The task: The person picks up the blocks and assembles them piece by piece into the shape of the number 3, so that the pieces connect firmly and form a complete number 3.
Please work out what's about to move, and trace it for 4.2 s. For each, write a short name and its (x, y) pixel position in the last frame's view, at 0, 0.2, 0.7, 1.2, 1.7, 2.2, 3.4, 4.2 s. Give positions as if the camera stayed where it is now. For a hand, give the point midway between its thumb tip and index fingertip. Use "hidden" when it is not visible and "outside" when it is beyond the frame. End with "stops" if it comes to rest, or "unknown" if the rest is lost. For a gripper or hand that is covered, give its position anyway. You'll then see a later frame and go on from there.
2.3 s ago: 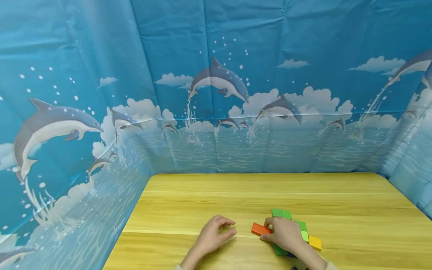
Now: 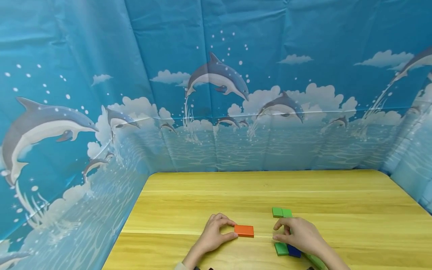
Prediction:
dark green square block: (281, 248) (281, 248) (282, 249) (279, 247) (271, 239) (264, 234) (259, 232) (259, 232)
right hand: (279, 235) (283, 245) (288, 253) (285, 251) (277, 244) (270, 237) (265, 235) (264, 235)

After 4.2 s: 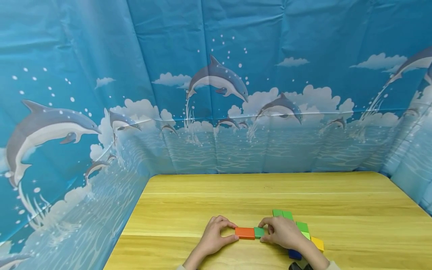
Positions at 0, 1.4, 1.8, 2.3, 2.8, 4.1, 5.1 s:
green square block: (277, 214) (276, 215) (270, 217) (266, 220) (265, 220) (263, 222) (262, 223)
right hand: (265, 235) (282, 217) (277, 220) (273, 221) (273, 222) (270, 225) (286, 227)

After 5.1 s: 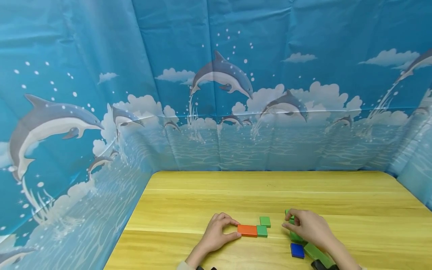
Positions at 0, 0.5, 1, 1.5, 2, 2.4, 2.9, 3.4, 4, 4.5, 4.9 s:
blue square block: (298, 251) (297, 250) (297, 252) (284, 251) (275, 246) (272, 246) (271, 244) stops
right hand: (290, 226) (305, 252) (304, 258) (291, 255) (283, 250) (280, 248) (278, 246) (277, 244) stops

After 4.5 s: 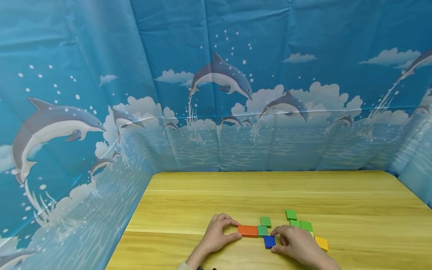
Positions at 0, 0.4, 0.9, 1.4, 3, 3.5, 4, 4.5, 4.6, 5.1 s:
green square block: (291, 214) (291, 214) (291, 214) (291, 214) (291, 214) (287, 214) (284, 223) (286, 234) (287, 237) (289, 250)
right hand: (276, 244) (276, 244) (281, 242) (301, 245) (301, 218) (295, 219) (291, 227) (293, 239) (294, 242) (296, 257)

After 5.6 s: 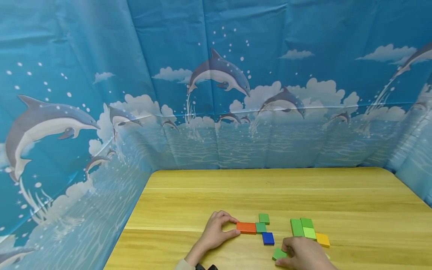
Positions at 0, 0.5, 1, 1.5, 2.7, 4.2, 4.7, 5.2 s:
right hand: (288, 260) (282, 258) (282, 257) (281, 257) (311, 250) unknown

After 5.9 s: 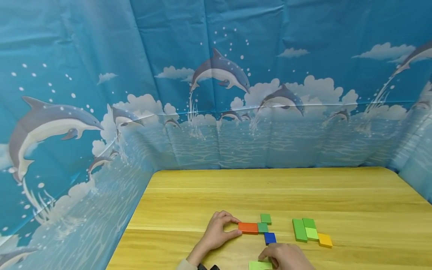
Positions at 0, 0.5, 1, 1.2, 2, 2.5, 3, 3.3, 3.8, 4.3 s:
lime green rectangular block: (260, 266) (259, 265) (256, 260) (256, 259) (257, 258) stops
right hand: (266, 268) (268, 268) (267, 263) (268, 263) (269, 262) (271, 261) (272, 260) (272, 260) (272, 259) (274, 252)

